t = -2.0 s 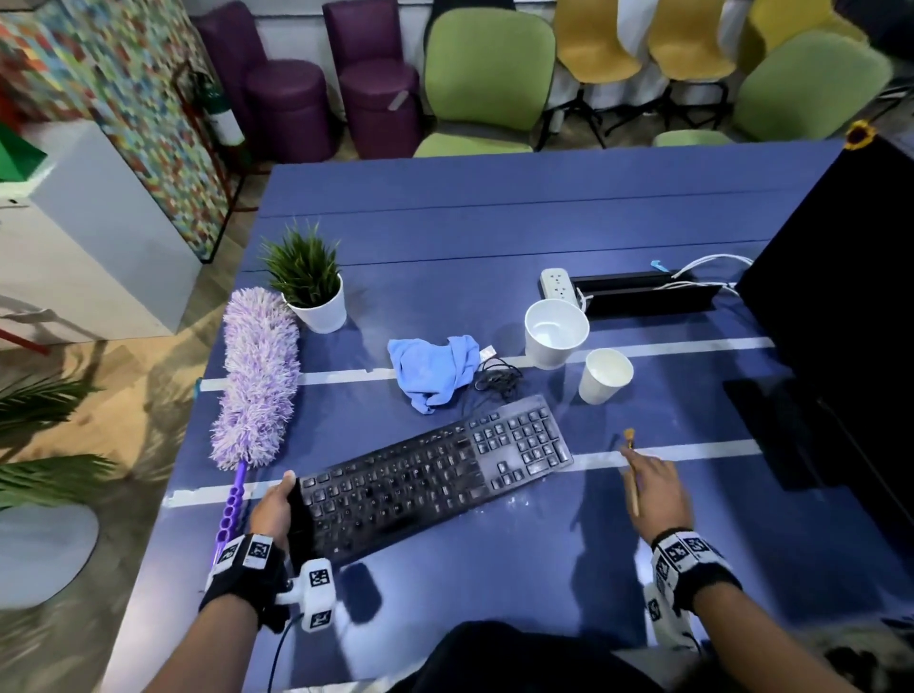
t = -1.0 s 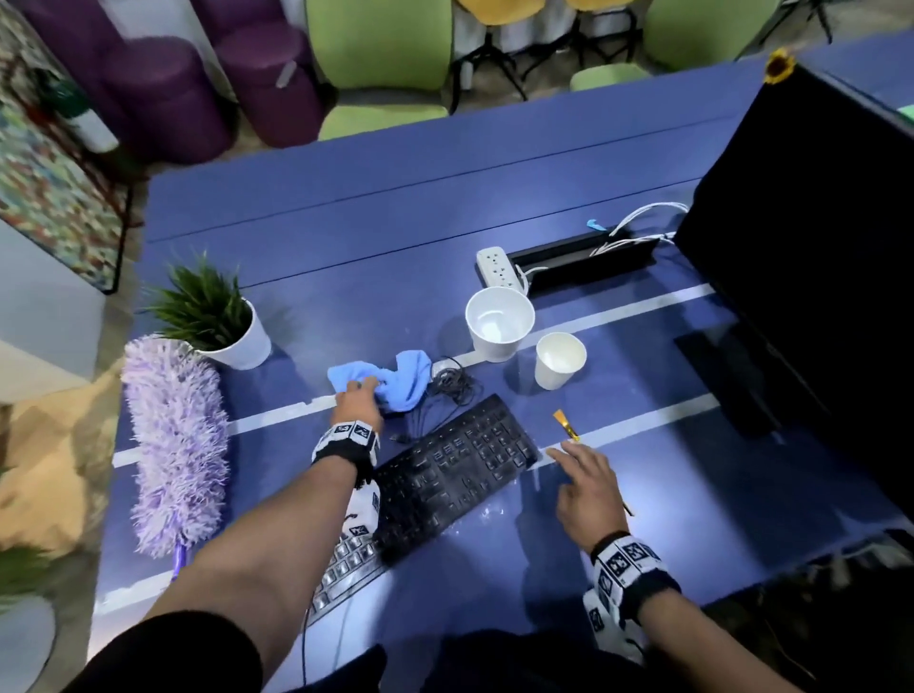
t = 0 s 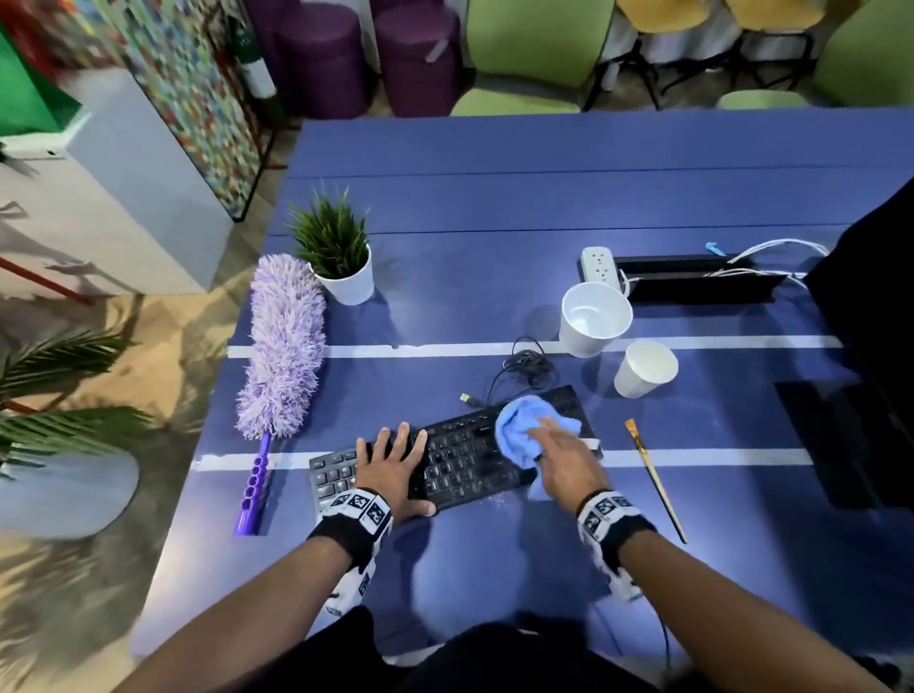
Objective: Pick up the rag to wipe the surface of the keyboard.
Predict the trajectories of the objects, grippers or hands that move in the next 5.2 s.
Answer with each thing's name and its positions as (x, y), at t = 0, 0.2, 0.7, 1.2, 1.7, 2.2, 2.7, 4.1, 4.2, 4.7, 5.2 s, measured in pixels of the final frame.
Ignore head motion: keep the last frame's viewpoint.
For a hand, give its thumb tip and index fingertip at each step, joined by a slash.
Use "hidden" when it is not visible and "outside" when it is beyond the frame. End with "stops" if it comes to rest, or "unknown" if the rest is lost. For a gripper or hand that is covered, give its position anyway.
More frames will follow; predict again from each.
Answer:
light blue rag: (531, 427) (521, 431) (509, 422) (581, 442) (528, 429) (565, 444) (546, 472) (459, 448) (410, 464) (385, 479) (442, 471)
left hand: (435, 508)/(423, 431) (435, 509)/(423, 431) (430, 510)/(423, 430) (431, 509)/(423, 431) (429, 512)/(423, 431) (430, 511)/(422, 431) (430, 511)/(422, 431) (331, 548)/(306, 451) stops
right hand: (535, 468)/(525, 426) (517, 476)/(492, 433) (480, 452)/(474, 417) (576, 454)/(563, 424) (503, 456)/(484, 432) (564, 484)/(529, 456) (529, 497)/(508, 458) (411, 451)/(413, 423) (357, 475)/(354, 445) (363, 543)/(339, 531) (403, 498)/(385, 476)

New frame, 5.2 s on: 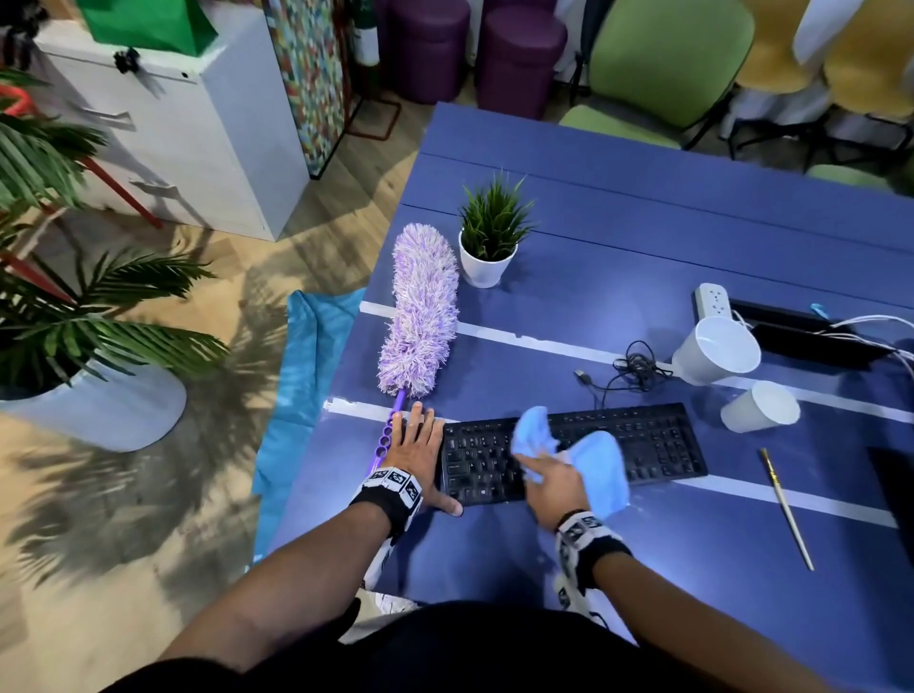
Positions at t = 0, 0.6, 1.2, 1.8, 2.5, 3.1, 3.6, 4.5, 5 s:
light blue rag: (576, 460) (660, 463) (517, 477) (625, 478) (652, 443) (621, 440) (566, 438) (679, 430) (763, 323)
left hand: (463, 512)/(436, 417) (465, 512)/(435, 416) (466, 510)/(431, 416) (464, 512)/(434, 415) (464, 512)/(434, 416) (462, 511)/(437, 414) (461, 512)/(435, 414) (573, 506)/(559, 427) (573, 502)/(557, 426)
right hand: (535, 477)/(516, 453) (627, 494)/(595, 474) (492, 525)/(455, 520) (597, 504)/(561, 487) (627, 452)/(623, 430) (575, 429)/(572, 407) (551, 454)/(527, 423) (690, 445)/(677, 424) (820, 298)/(817, 292)

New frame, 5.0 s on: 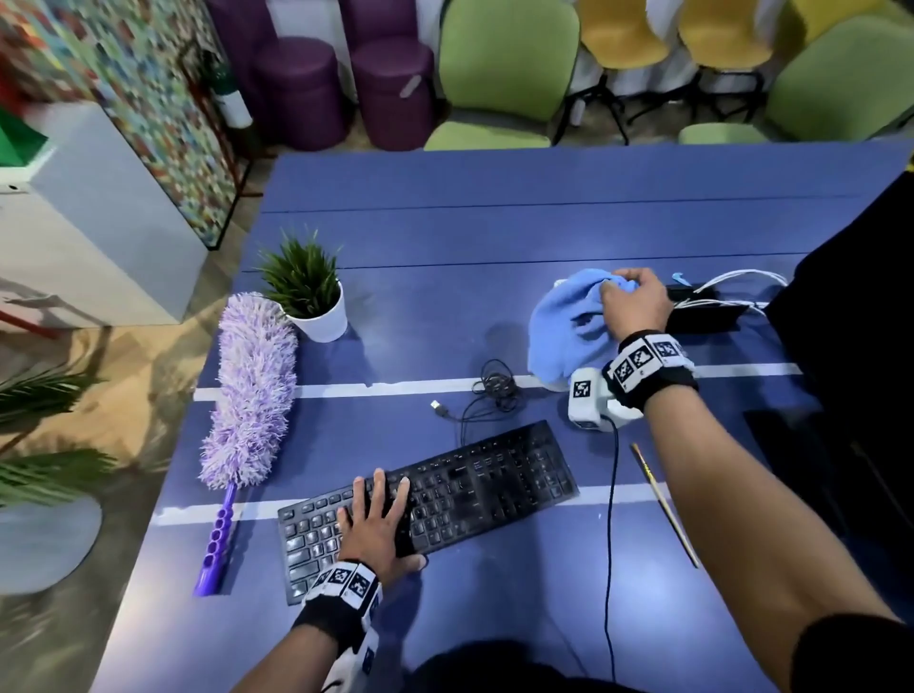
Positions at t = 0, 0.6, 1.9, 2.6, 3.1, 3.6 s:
wooden paintbrush: (664, 504) (664, 504) (664, 504) (664, 504) (655, 498) (578, 383)
light blue rag: (574, 323) (561, 342) (517, 378) (543, 383) (540, 389) (530, 391)
large white cup: (558, 358) (558, 358) (527, 386) (536, 380) (533, 382) (529, 385)
left hand: (427, 561)/(405, 478) (428, 559)/(403, 477) (420, 562)/(402, 479) (525, 426)/(544, 371) (527, 415)/(531, 393) (516, 411)/(526, 406)
right hand: (613, 287)/(614, 280) (531, 339)/(552, 341) (529, 388)/(515, 386) (593, 437)/(571, 410) (662, 516)/(662, 513) (589, 378)/(587, 382)

